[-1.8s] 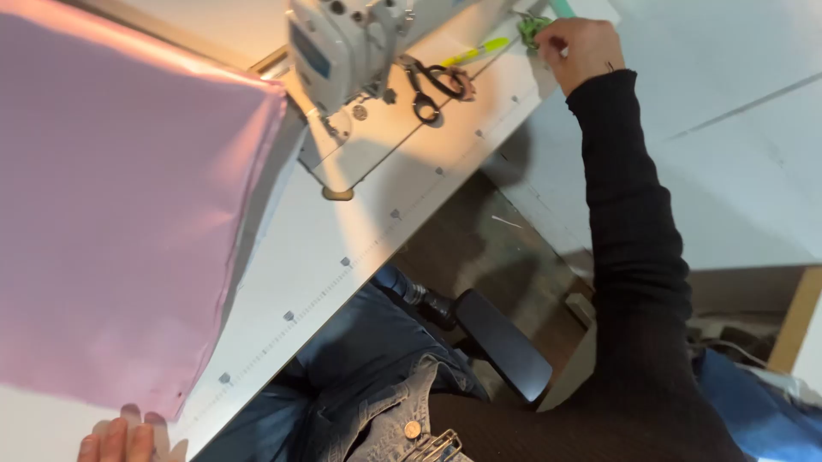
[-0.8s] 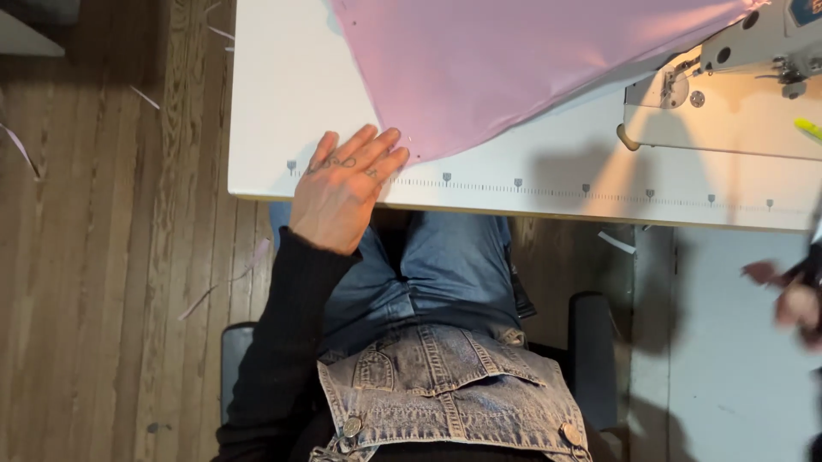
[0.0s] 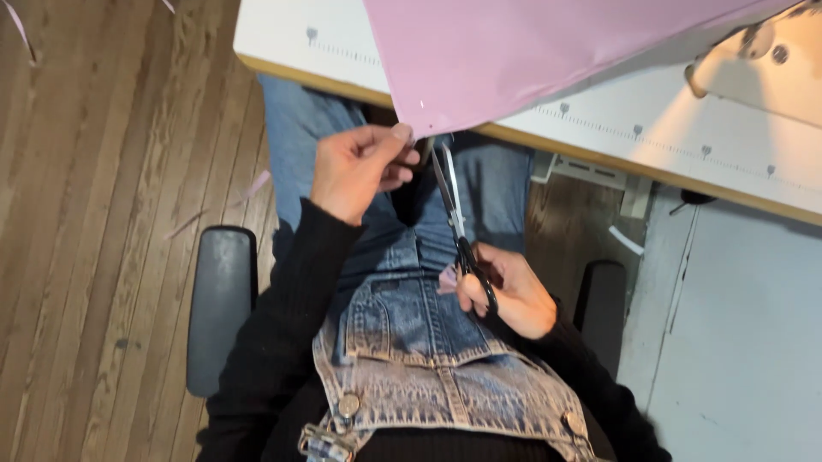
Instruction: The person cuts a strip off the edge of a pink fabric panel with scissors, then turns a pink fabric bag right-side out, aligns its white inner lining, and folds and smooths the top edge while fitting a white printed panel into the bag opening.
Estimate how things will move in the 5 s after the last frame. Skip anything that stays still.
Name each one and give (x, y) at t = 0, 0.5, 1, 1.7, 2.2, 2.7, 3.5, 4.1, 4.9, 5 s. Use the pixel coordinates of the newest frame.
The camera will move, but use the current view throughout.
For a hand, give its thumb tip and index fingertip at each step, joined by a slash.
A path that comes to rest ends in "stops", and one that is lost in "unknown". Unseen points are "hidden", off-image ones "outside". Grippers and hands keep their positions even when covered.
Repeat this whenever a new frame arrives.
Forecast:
black-handled scissors: (461, 237) (450, 223) (449, 219) (453, 216) (454, 213) (457, 214) (462, 219) stops
pink fabric bag: (539, 54) (571, 39) (569, 36) (570, 54) (570, 53) (572, 50) (565, 52) (571, 52) (573, 58) (577, 59)
left hand: (401, 130)/(408, 143) (416, 165)/(420, 167) (428, 174)/(432, 181) (434, 173)/(438, 175) (437, 173)/(440, 173) (439, 172)/(441, 176) (439, 172)/(440, 176) (438, 169)/(441, 180) (443, 183)/(448, 186) (445, 186)/(447, 196)
right hand: (461, 284)/(453, 284) (447, 281)/(456, 274) (439, 268)/(441, 252) (442, 261)/(449, 248) (439, 263)/(452, 253) (442, 263)/(460, 259) (454, 268)/(471, 273) (455, 270)/(475, 275) (459, 269)/(479, 287) (462, 264)/(476, 281)

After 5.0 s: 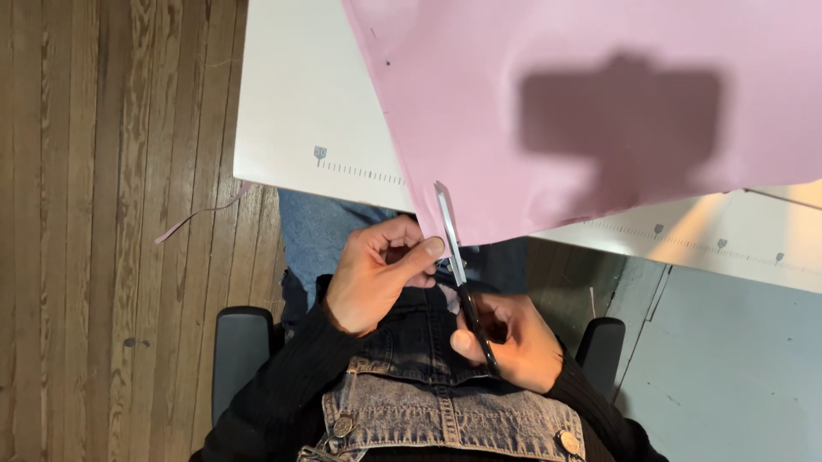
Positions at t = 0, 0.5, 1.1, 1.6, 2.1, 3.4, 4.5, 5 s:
black-handled scissors: (459, 272) (466, 280) (468, 279) (471, 283) (480, 293) (488, 266) (487, 249) (485, 244)
pink fabric bag: (591, 103) (587, 112) (592, 115) (599, 124) (593, 122) (595, 126) (608, 123) (609, 125)
pink fabric strip: hidden hidden hidden hidden (449, 265) (467, 267) (469, 262) (468, 256)
left hand: (437, 246)/(439, 255) (444, 259)/(446, 267) (447, 264)/(450, 275) (453, 276)/(449, 285) (451, 303)/(459, 307) (477, 319)/(484, 319) (485, 338)/(490, 339) (489, 349)/(490, 349)
right hand: (458, 336)/(471, 338) (459, 348)/(483, 355) (459, 348)/(482, 355) (461, 346)/(482, 353) (484, 362)/(489, 358) (477, 324)/(489, 333) (474, 307)/(492, 307) (470, 303)/(491, 306)

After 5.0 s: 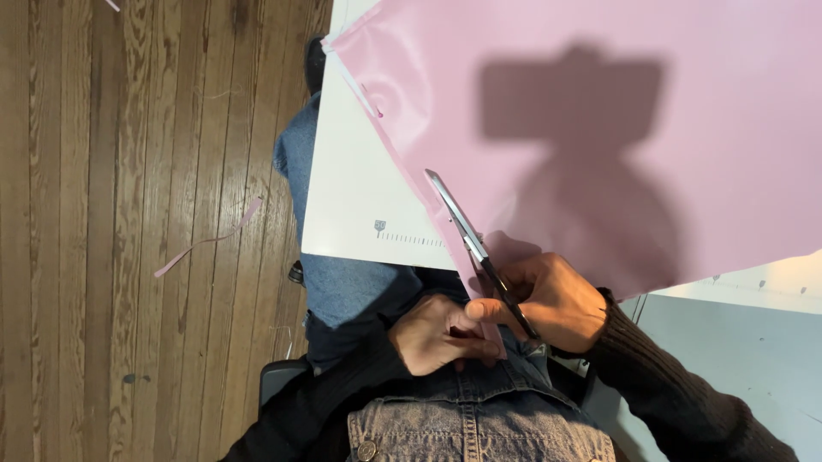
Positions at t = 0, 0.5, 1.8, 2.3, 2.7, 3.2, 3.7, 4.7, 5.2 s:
black-handled scissors: (479, 253) (476, 240) (465, 210) (450, 183) (445, 174) (434, 158) (416, 143) outside outside
left hand: (493, 355)/(494, 354) (496, 363)/(496, 365) (513, 378)/(513, 379) (512, 377)/(513, 378) (513, 378)/(514, 380) (508, 382)/(510, 378) (510, 382)/(516, 384) unknown
right hand: (471, 315)/(491, 313) (470, 298)/(488, 303) (451, 272)/(493, 293) (438, 252)/(486, 273) (431, 239)/(487, 264) (416, 222)/(474, 250) (399, 198)/(445, 232) (796, 365)/(795, 396) (755, 271)/(767, 270)

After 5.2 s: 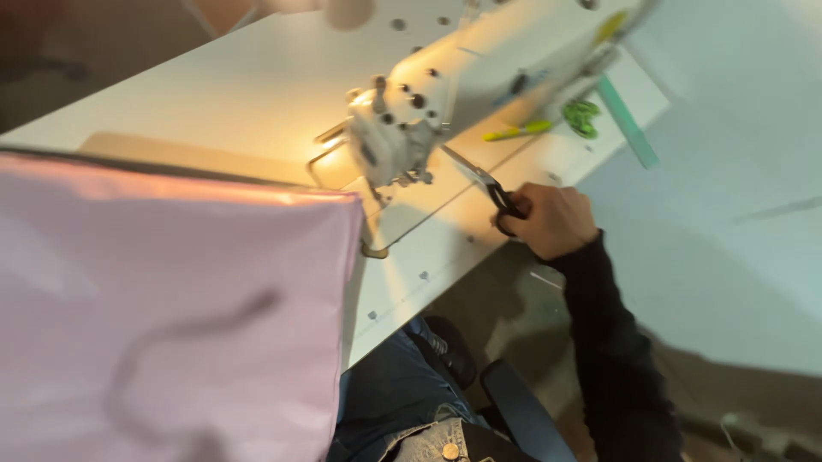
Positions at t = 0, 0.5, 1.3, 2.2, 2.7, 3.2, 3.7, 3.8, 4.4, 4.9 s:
black-handled scissors: (491, 187) (421, 189) stops
pink fabric strip: hidden hidden outside outside outside outside (358, 459) (394, 451) (429, 442) (518, 383)
right hand: (498, 224)/(516, 211) (342, 390)/(319, 337) outside outside (608, 129)/(612, 131) (583, 166)/(589, 141) (404, 386)/(398, 386) (453, 359)/(446, 364) (520, 374)/(500, 360) (585, 301)/(567, 298)

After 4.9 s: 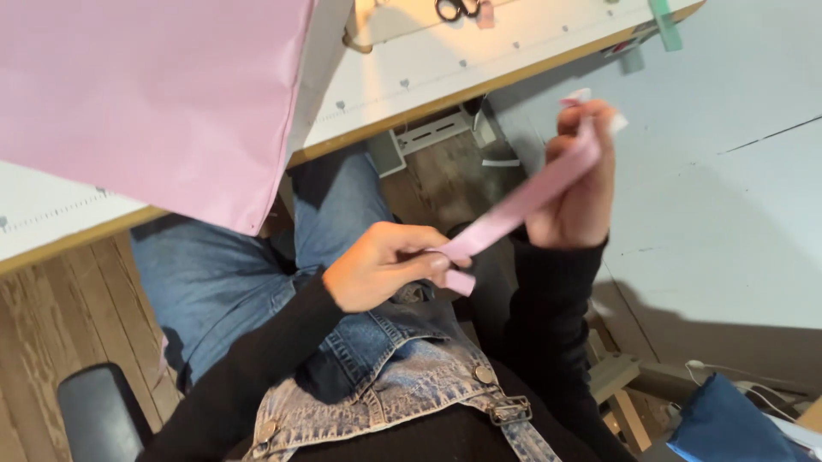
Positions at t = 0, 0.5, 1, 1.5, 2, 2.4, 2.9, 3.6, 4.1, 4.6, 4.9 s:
pink fabric bag: (148, 96) (148, 96) (148, 96) (148, 96) (148, 96) (148, 96) (148, 96) (148, 96) (148, 96) (148, 96) (189, 104)
pink fabric strip: (520, 205) (412, 207) (297, 248) (234, 301) (184, 312) outside outside outside outside stops
left hand: (445, 276)/(467, 256) (390, 241)/(417, 220) (313, 247)/(327, 234) (81, 289)/(92, 268) outside outside outside outside outside outside (5, 206)/outside
right hand: (607, 130)/(588, 130) (422, 214)/(424, 207) (684, 36)/(679, 41) outside (147, 386)/(85, 300) (255, 306)/(236, 313) (283, 240)/(277, 247) (306, 246)/(295, 248) (302, 264)/(291, 246) (316, 291)/(300, 276) (295, 271)/(277, 266)

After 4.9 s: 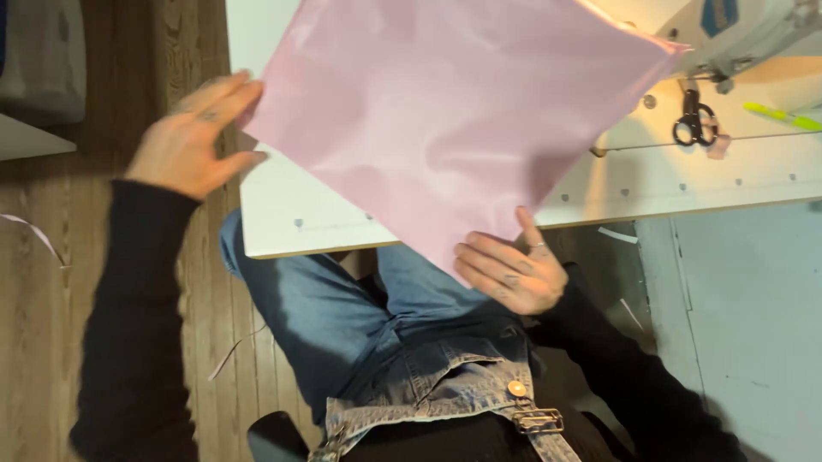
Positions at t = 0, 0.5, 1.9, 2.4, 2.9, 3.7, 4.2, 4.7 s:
pink fabric bag: (443, 109) (415, 119) (464, 120) (550, 149) (550, 149) (423, 123) (303, 129) (317, 372)
left hand: (259, 155)/(251, 90) (389, 247)/(411, 224) (456, 264)/(465, 251) (393, 267)/(404, 249) unknown
right hand: (468, 265)/(458, 257) (498, 270)/(494, 263) (482, 277)/(484, 260) outside (821, 106)/outside (481, 269)/(460, 261) (542, 212)/(537, 208) (749, 186)/(744, 182)

